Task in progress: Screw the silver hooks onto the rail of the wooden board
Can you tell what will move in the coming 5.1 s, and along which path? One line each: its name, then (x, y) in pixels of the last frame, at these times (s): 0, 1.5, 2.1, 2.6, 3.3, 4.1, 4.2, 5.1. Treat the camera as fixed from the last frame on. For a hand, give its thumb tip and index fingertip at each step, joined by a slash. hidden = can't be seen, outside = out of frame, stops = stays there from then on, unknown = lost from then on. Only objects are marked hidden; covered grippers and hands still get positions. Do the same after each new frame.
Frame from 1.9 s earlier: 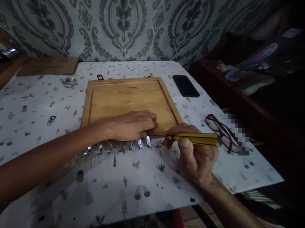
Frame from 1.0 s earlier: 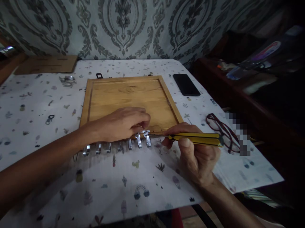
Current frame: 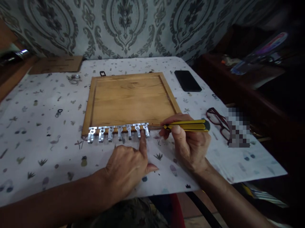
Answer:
left hand: (151, 168)/(142, 135) (128, 164)/(140, 140) (126, 155)/(134, 152) (129, 159)/(137, 159) (145, 123)/(148, 128) (143, 125)/(145, 126) (143, 126)/(144, 125) (143, 128)/(145, 122)

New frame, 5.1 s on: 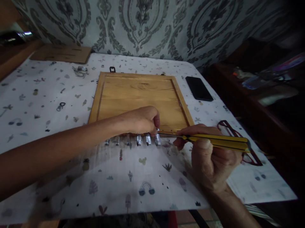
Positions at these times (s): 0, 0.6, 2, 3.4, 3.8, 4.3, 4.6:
yellow and black screwdriver: (209, 141) (208, 141) (208, 140) (206, 137) (206, 137) (220, 137) (210, 135)
left hand: (153, 134)/(156, 128) (153, 135)/(156, 127) (141, 128)/(149, 133) (158, 152)/(145, 139) (160, 146)/(147, 138) stops
right hand: (198, 136)/(181, 135) (196, 137)/(180, 134) (196, 137)/(182, 134) (199, 132)/(181, 133) (199, 132)/(181, 132) (207, 132)/(186, 133) (199, 130)/(180, 130)

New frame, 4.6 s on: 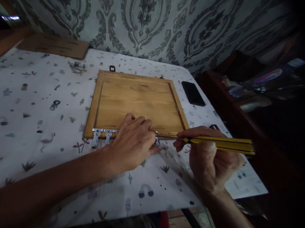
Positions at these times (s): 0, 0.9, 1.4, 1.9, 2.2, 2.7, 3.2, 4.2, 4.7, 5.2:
yellow and black screwdriver: (211, 142) (209, 139) (198, 131) (196, 125) (201, 127) (194, 145) (218, 138) (202, 127) (192, 115) (190, 116)
right hand: (201, 137)/(182, 136) (198, 133)/(180, 135) (179, 129)/(173, 133) (211, 123)/(183, 109) (212, 123)/(193, 120) (197, 130)/(183, 141) (220, 137)/(200, 131) (190, 120)/(193, 124) (189, 113)/(193, 114) (188, 113)/(189, 110)

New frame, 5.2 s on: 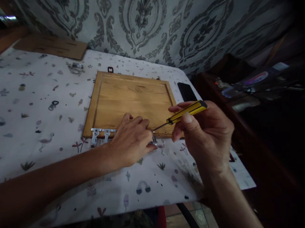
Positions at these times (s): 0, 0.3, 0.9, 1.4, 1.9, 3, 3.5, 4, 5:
yellow and black screwdriver: (183, 115) (183, 113) (185, 115) (185, 116) (208, 120) (178, 136) stops
right hand: (181, 113)/(182, 109) (184, 111)/(186, 103) (188, 113)/(186, 100) (187, 116)/(184, 103) (210, 113)/(206, 116) (162, 144)/(155, 143) (160, 143)/(153, 145) (159, 144)/(153, 145) (151, 135)/(159, 134)

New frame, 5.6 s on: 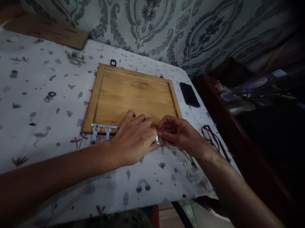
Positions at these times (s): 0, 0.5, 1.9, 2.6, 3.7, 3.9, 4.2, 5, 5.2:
yellow and black screwdriver: (179, 135) (179, 135) (183, 141) (205, 120) (199, 121) (200, 123) (200, 121) (193, 122) (194, 121)
right hand: (152, 134)/(161, 129) (151, 134)/(160, 129) (177, 139)/(181, 142) (209, 117)/(201, 116) (197, 118)/(194, 118) (193, 119)/(197, 122) (199, 121)/(197, 112) (185, 123)/(192, 123) (190, 126)/(192, 109)

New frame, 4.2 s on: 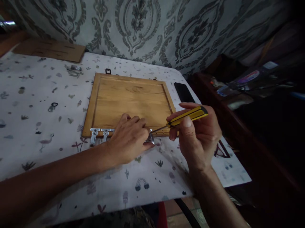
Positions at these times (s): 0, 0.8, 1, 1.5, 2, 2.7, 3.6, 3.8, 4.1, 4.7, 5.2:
yellow and black screwdriver: (183, 118) (176, 119) (176, 118) (176, 118) (186, 118) (178, 117) (183, 118) (181, 117) (182, 121) (182, 122) (184, 121)
right hand: (181, 117)/(180, 110) (167, 121)/(176, 120) (172, 122)/(175, 108) (170, 121)/(174, 112) (180, 118)/(185, 116) (172, 118)/(167, 112) (174, 119)/(179, 118) (177, 119)/(172, 109) (175, 122)/(176, 120) (171, 126)/(179, 125) (171, 122)/(176, 122)

